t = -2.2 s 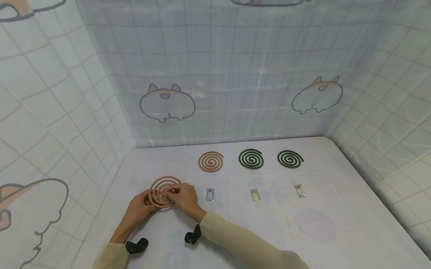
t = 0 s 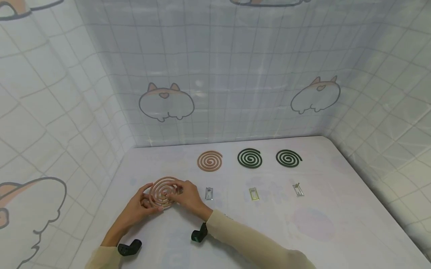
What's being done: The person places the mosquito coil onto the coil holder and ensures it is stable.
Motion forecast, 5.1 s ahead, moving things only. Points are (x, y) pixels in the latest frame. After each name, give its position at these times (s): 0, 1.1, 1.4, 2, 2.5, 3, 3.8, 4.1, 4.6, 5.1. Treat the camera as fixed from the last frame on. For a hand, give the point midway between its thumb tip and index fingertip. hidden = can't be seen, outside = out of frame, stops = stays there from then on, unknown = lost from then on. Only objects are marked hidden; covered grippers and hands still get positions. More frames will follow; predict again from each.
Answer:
left hand: (149, 196) (145, 198) (143, 198) (142, 192) (159, 192) (179, 190) (198, 193) (200, 193) stops
right hand: (160, 192) (165, 191) (166, 190) (174, 184) (185, 180) (194, 176) (207, 170) (211, 169) stops

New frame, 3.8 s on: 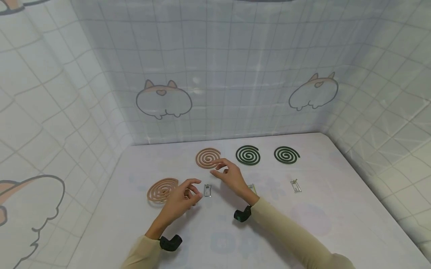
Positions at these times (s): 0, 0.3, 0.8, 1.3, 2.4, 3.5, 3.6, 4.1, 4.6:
right hand: (205, 168) (209, 166) (211, 165) (211, 164) (209, 161) (210, 157) stops

